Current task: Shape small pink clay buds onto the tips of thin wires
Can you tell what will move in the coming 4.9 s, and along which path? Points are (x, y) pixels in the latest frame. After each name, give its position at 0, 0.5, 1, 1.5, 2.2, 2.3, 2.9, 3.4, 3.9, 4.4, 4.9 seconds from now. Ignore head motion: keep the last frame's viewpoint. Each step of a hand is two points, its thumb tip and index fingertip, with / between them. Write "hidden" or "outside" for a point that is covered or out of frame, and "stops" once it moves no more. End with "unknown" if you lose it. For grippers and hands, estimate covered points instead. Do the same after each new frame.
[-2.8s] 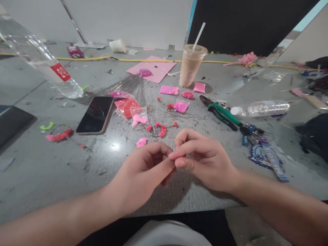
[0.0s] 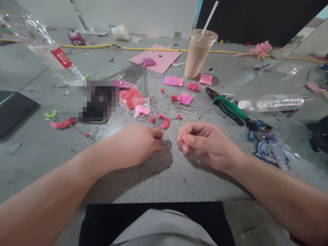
small pink clay bud: (165, 144) (176, 135) (182, 147) (182, 151) (185, 153) (185, 155) (185, 159) (184, 148) (181, 145) (177, 155) (172, 151)
small pink clay petal: (184, 137) (200, 135) (185, 148) (185, 151) hidden hidden hidden hidden hidden hidden hidden
left hand: (156, 148)/(159, 153) (175, 138)/(181, 138) (182, 152)/(191, 147) (182, 154)/(189, 150) (177, 157)/(192, 152) (179, 160)/(199, 154) (188, 164)/(195, 162) (185, 154)/(207, 147) (178, 148)/(194, 145) (169, 156)/(176, 154) (164, 135)/(162, 137)
right hand: (183, 138)/(183, 143) (199, 137)/(191, 150) (182, 153)/(178, 163) (180, 157)/(176, 164) (182, 158)/(184, 166) (182, 161)/(185, 167) (182, 174)/(188, 170) (181, 155)/(188, 158) (195, 132)/(192, 142) (186, 123)/(188, 131) (187, 122)/(187, 131)

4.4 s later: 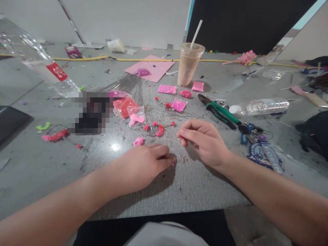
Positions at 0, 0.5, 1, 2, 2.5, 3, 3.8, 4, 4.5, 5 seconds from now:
small pink clay bud: (173, 163) (168, 159) stops
lump of pink clay: (139, 141) (140, 142) (142, 143) (162, 144) (155, 146) (143, 146) hidden hidden hidden hidden
left hand: (165, 164)/(172, 162) (158, 143)/(157, 145) (148, 146)/(142, 148) (168, 147)/(170, 148) (158, 148)/(158, 150) (152, 145)/(148, 145) (168, 153)/(166, 161) (167, 151)/(165, 159) (165, 153)/(162, 161) (162, 159)/(160, 164)
right hand: (179, 131)/(181, 139) (179, 131)/(180, 139) (176, 135)/(178, 143) (169, 148)/(171, 152) (171, 140)/(172, 146) (165, 149)/(166, 153) (168, 158)/(161, 156) (172, 153)/(161, 153) (170, 155)/(162, 156) (165, 162)/(168, 156)

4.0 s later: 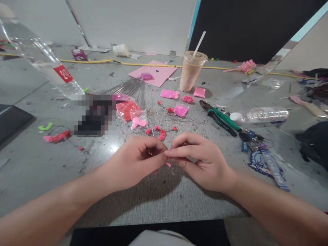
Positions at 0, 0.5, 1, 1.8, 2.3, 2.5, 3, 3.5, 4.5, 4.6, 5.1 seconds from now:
left hand: (169, 157)/(166, 165) (166, 159)/(163, 167) (163, 164)/(161, 170) (167, 160)/(163, 168) (168, 156)/(161, 165) (168, 156)/(161, 164) (169, 156)/(162, 165) (169, 157)/(163, 166) stops
right hand: (174, 159)/(163, 159) (172, 161)/(165, 162) (167, 168)/(169, 162) (172, 166)/(163, 166) (175, 156)/(180, 165) (173, 158)/(174, 164) (178, 160)/(183, 161) (178, 151)/(172, 146) (188, 129)/(193, 125) (188, 127)/(190, 124) (196, 121)/(197, 119)

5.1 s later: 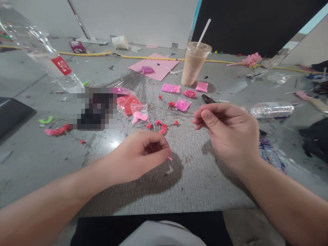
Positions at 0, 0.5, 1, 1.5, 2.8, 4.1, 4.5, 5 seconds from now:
small pink clay bud: (170, 159) (170, 159) (170, 159) (170, 159) (170, 159) (176, 150) stops
small pink clay petal: hidden hidden hidden hidden (177, 145) (182, 152) stops
left hand: (172, 151)/(166, 160) (171, 153)/(166, 160) (171, 157)/(168, 164) (173, 157)/(168, 165) (168, 159)/(170, 161) (176, 152)/(185, 151) (175, 151)/(185, 151) (177, 153)/(184, 152)
right hand: (200, 113)/(201, 111) (176, 150)/(172, 154) (173, 160)/(165, 160) (175, 159)/(167, 159) (173, 149)/(179, 138) (180, 156)/(176, 164) (179, 157)/(176, 164) (178, 159)/(177, 166)

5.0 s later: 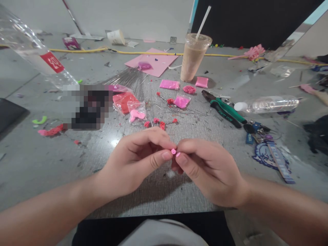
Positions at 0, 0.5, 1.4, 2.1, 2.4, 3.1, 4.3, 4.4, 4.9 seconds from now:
small pink clay bud: (173, 151) (170, 148) (171, 147) (170, 142) (172, 146) (170, 145) (171, 159) (170, 158) (171, 154)
small pink clay petal: (178, 154) (180, 156) (179, 157) (180, 156) (179, 155) (181, 160) (184, 169) (183, 171) (184, 166)
left hand: (174, 154)/(181, 153) (171, 149)/(179, 156) (170, 150)/(173, 150) (168, 145)/(169, 147) (170, 148)/(172, 154) (170, 144)/(172, 156) (172, 152)/(175, 157) (171, 150)/(174, 156) (171, 146)/(179, 155)
right hand: (175, 160)/(174, 167) (178, 161)/(175, 168) (178, 162)/(175, 170) (178, 160)/(173, 166) (178, 159)/(173, 166) (179, 165)/(175, 167) (183, 174)/(171, 175) (183, 176)/(170, 173) (185, 171)/(172, 163)

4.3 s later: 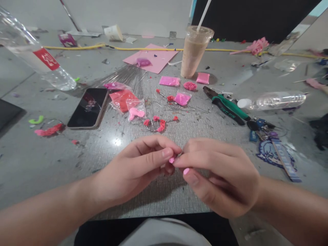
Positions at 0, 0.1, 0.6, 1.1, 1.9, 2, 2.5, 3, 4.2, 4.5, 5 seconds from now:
small pink clay bud: (172, 160) (171, 159) (172, 154) (174, 149) (171, 150) (171, 148) (167, 143) (165, 149) (169, 148) stops
small pink clay petal: (186, 171) (186, 173) (186, 168) (189, 164) (191, 171) (191, 170) (187, 175) (188, 177) (190, 180) (187, 177) (190, 173)
left hand: (173, 152)/(176, 158) (172, 149)/(175, 156) (172, 145)/(181, 155) (175, 158)/(187, 147) (178, 156)/(192, 157) (177, 155)/(191, 158) (171, 153)/(172, 145) (169, 157)/(168, 152) (171, 154)/(175, 152) (166, 146)/(171, 148) (167, 148)/(171, 143)
right hand: (186, 175)/(173, 178) (185, 178)/(172, 176) (187, 172)/(174, 165) (186, 170)/(177, 162) (191, 176)/(173, 160) (191, 174)/(172, 160) (192, 176)/(167, 155) (189, 182)/(167, 160) (191, 181)/(168, 164) (190, 179)/(167, 164) (192, 176)/(169, 156)

